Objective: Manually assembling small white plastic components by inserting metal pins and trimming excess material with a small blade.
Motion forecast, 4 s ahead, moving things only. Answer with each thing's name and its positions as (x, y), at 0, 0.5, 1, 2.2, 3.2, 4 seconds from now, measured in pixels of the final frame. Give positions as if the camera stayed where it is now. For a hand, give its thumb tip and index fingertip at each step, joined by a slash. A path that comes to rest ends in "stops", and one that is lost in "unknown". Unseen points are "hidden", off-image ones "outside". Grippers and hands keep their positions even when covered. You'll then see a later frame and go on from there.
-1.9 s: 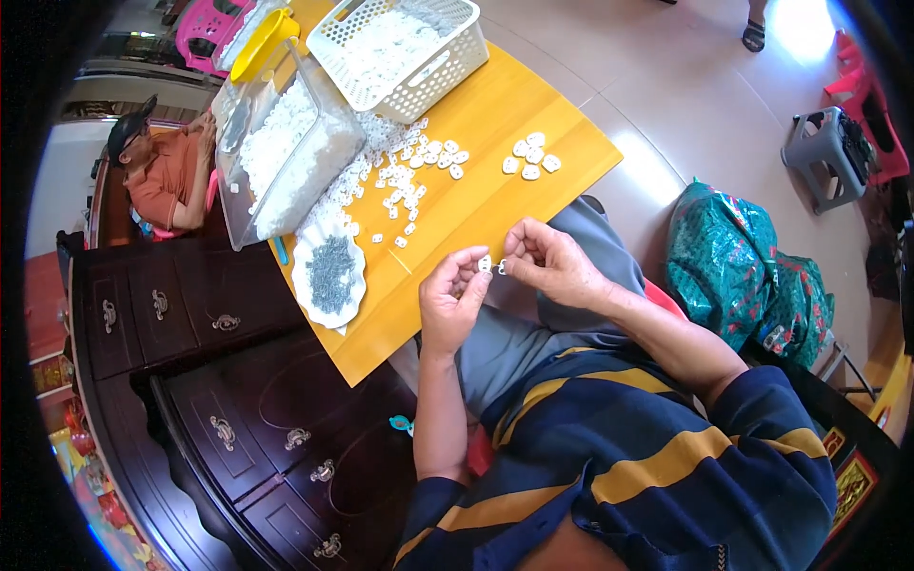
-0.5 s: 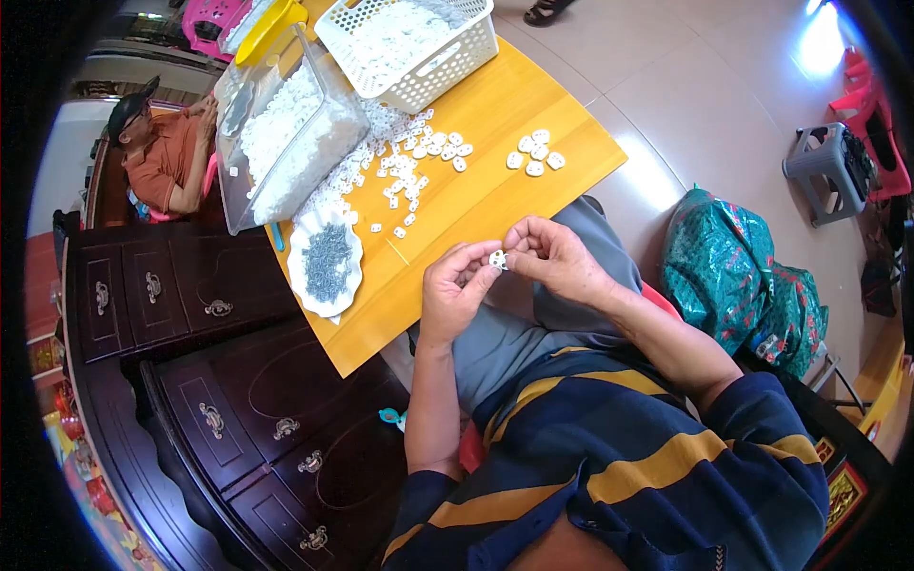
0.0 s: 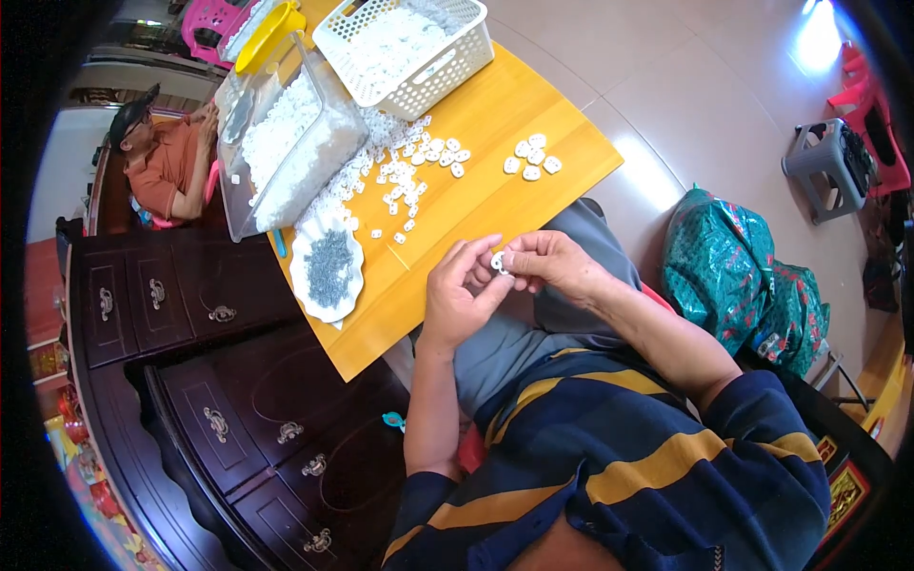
left hand: (507, 275)/(501, 248) (510, 269)/(500, 246) (506, 269)/(502, 247) (509, 256)/(504, 239) (515, 263)/(511, 239) (281, 230)/(271, 242)
right hand: (503, 258)/(504, 266) (509, 247)/(503, 261) (508, 250)/(501, 263) (512, 244)/(504, 257) (516, 247)/(516, 256) (508, 288)/(500, 285)

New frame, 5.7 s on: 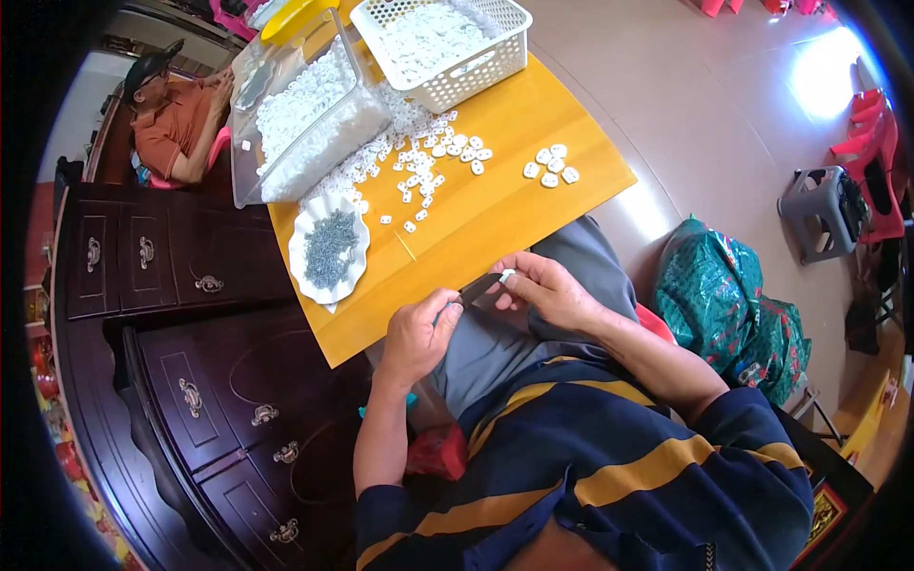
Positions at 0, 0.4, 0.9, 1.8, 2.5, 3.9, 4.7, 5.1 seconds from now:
small knife with blue handle: (466, 294) (464, 297) (468, 296) (474, 298) (475, 281) (447, 261) (475, 269) (377, 266)
rounded white plastic cap: (507, 276) (507, 282) (511, 280) (514, 279) (518, 257) (507, 273) (503, 268) (512, 267)
small white plastic plate with holes: (506, 277) (506, 284) (509, 282) (514, 280) (517, 258) (506, 275) (500, 268) (512, 267)
left hand: (459, 307)/(458, 303) (458, 309)/(457, 303) (464, 310)/(464, 303) (473, 311)/(472, 304) (480, 294)/(472, 283) (471, 266)/(470, 272) (495, 274)/(495, 279) (393, 273)/(380, 257)
right hand: (507, 274)/(491, 274) (506, 284)/(492, 285) (509, 280)/(496, 281) (511, 281)/(495, 282) (519, 256)/(504, 253) (509, 272)/(505, 272) (507, 271)/(505, 274) (517, 267)/(518, 269)

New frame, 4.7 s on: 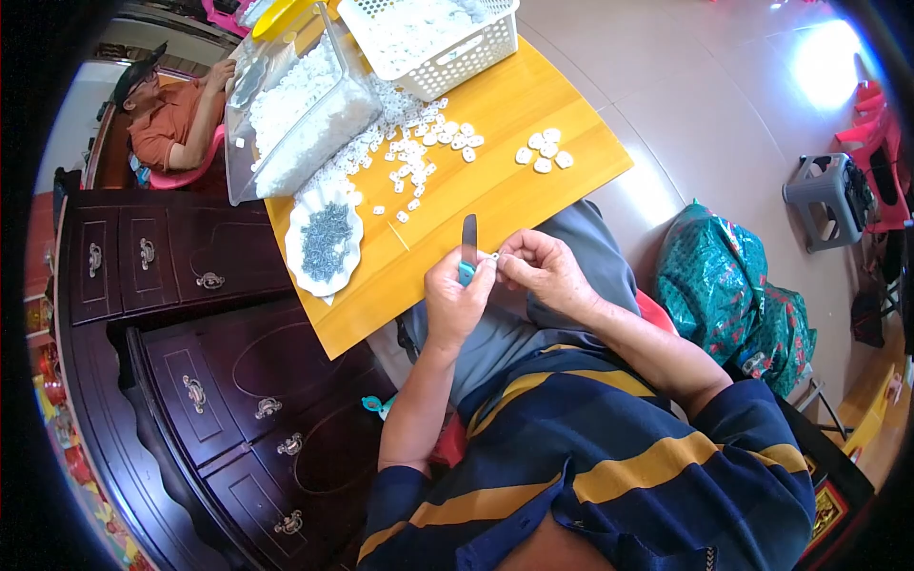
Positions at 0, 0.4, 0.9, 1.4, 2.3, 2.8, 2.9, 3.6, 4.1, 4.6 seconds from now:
small knife with blue handle: (468, 258) (372, 257) (277, 258) (273, 213) (277, 225) stops
small white plastic plate with holes: (494, 257) (506, 256) (504, 263) (501, 265) (490, 304) (488, 318) (486, 313) (469, 277) (481, 274) (487, 277)
left hand: (489, 263)/(489, 268) (386, 264)/(374, 248) (282, 253)/(271, 249) (281, 219)/(273, 217) (477, 304)/(489, 321) (478, 312)/(489, 328) (482, 315)/(492, 327) (466, 284)/(463, 284) (476, 279)/(475, 283) (484, 282)/(482, 287)
right hand: (501, 260)/(500, 262) (511, 255)/(513, 257) (509, 262)/(511, 266) (506, 265)/(507, 269) (501, 305)/(502, 298) (499, 322)/(501, 314) (500, 325)/(499, 316) (506, 260)/(497, 258) (501, 265)/(494, 261) (498, 269)/(489, 268)

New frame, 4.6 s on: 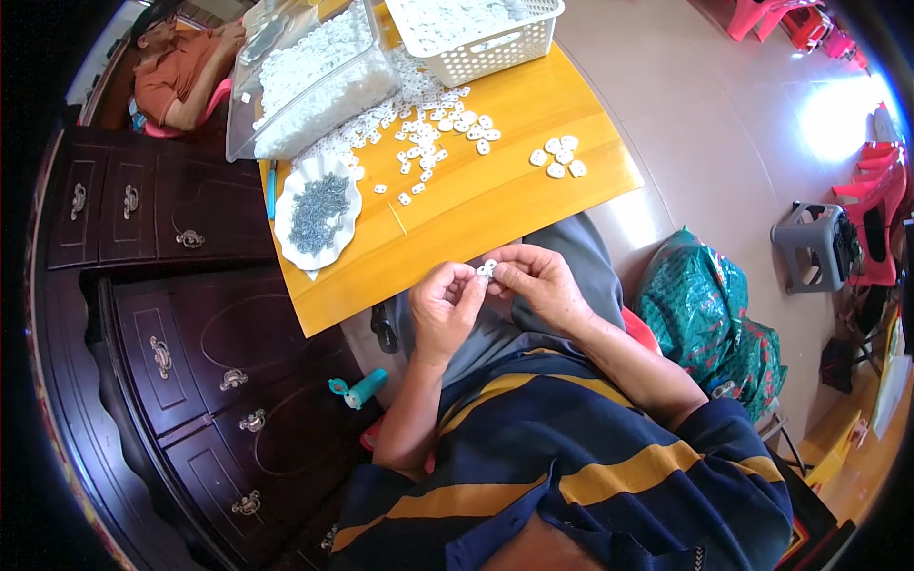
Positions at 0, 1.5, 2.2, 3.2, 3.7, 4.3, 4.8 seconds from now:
rounded white plastic cap: (490, 266) (484, 281) (492, 280) (496, 274) (525, 229) (558, 174) hidden
small white plastic plate with holes: (483, 271) (485, 284) (491, 282) (496, 275) (525, 229) (558, 174) hidden
left hand: (479, 276)/(476, 281) (487, 288)/(480, 271) (495, 285)/(495, 267) (498, 277)/(497, 260) (475, 208)/(454, 175) (471, 167)/(446, 141) (483, 196)/(474, 176)
right hand: (496, 265)/(486, 263) (496, 271)/(494, 272) (500, 268)/(502, 267) (504, 263)/(509, 261) (533, 225)/(535, 222) (566, 174)/(568, 169) (556, 160)/(563, 149)

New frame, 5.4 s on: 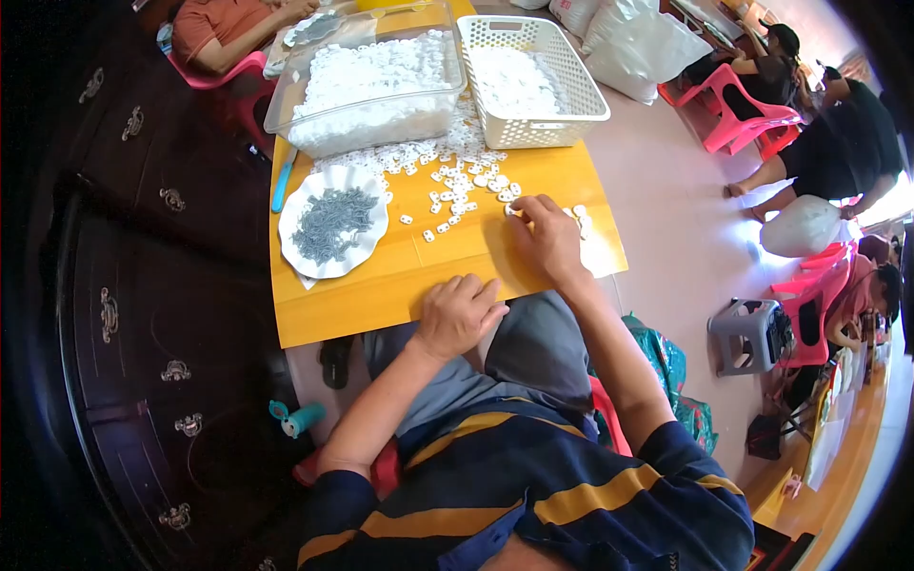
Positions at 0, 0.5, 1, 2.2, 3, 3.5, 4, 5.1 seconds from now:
left hand: (499, 307)/(497, 286) (495, 306)/(497, 300) (491, 290)/(488, 290) (529, 306)/(528, 302) (518, 298)/(518, 298) stops
right hand: (517, 217)/(520, 208) (473, 208)/(475, 203) (489, 226)/(496, 226) (534, 301)/(525, 305) (537, 297)/(530, 296) (526, 301)/(524, 290) stops

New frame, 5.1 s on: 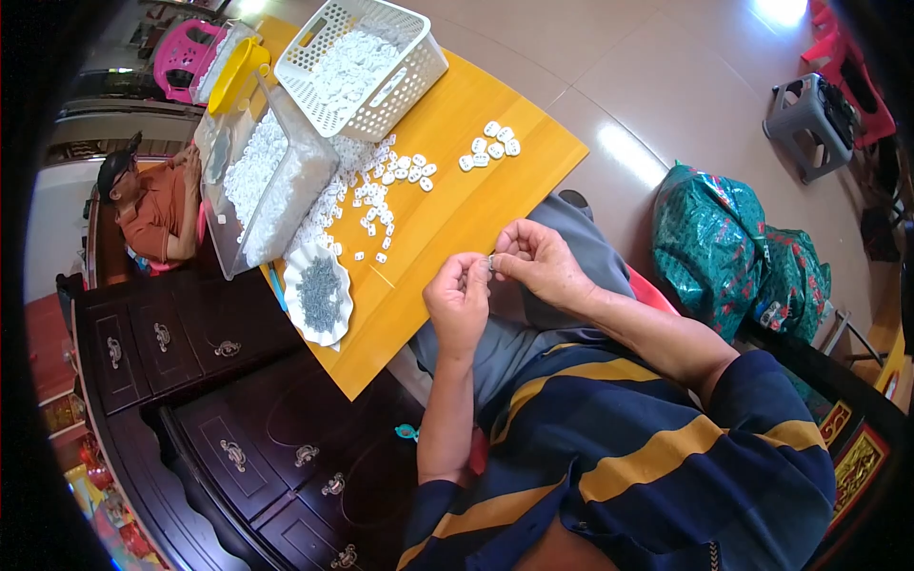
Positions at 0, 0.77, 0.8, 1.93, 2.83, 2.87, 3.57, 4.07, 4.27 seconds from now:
small white plastic plate with holes: (491, 263) (496, 242) (495, 243) (490, 251) (490, 257) (490, 257) (487, 263) stops
rounded white plastic cap: (426, 184) (427, 185) (427, 185) (460, 252) (475, 252) (476, 253) (484, 257) stops
left hand: (482, 259)/(486, 261) (430, 195)/(422, 183) (430, 194)/(423, 183) (453, 249)/(455, 237) (469, 256)/(468, 241) (470, 256)/(469, 242) (499, 271)/(483, 241) (494, 273)/(484, 249) (492, 272)/(485, 249)
right hand: (494, 260)/(499, 250) (499, 238)/(493, 233) (499, 238)/(493, 233) (495, 245)/(489, 241) (494, 252)/(488, 248) (494, 253)/(488, 248) (492, 253)/(485, 258) stops

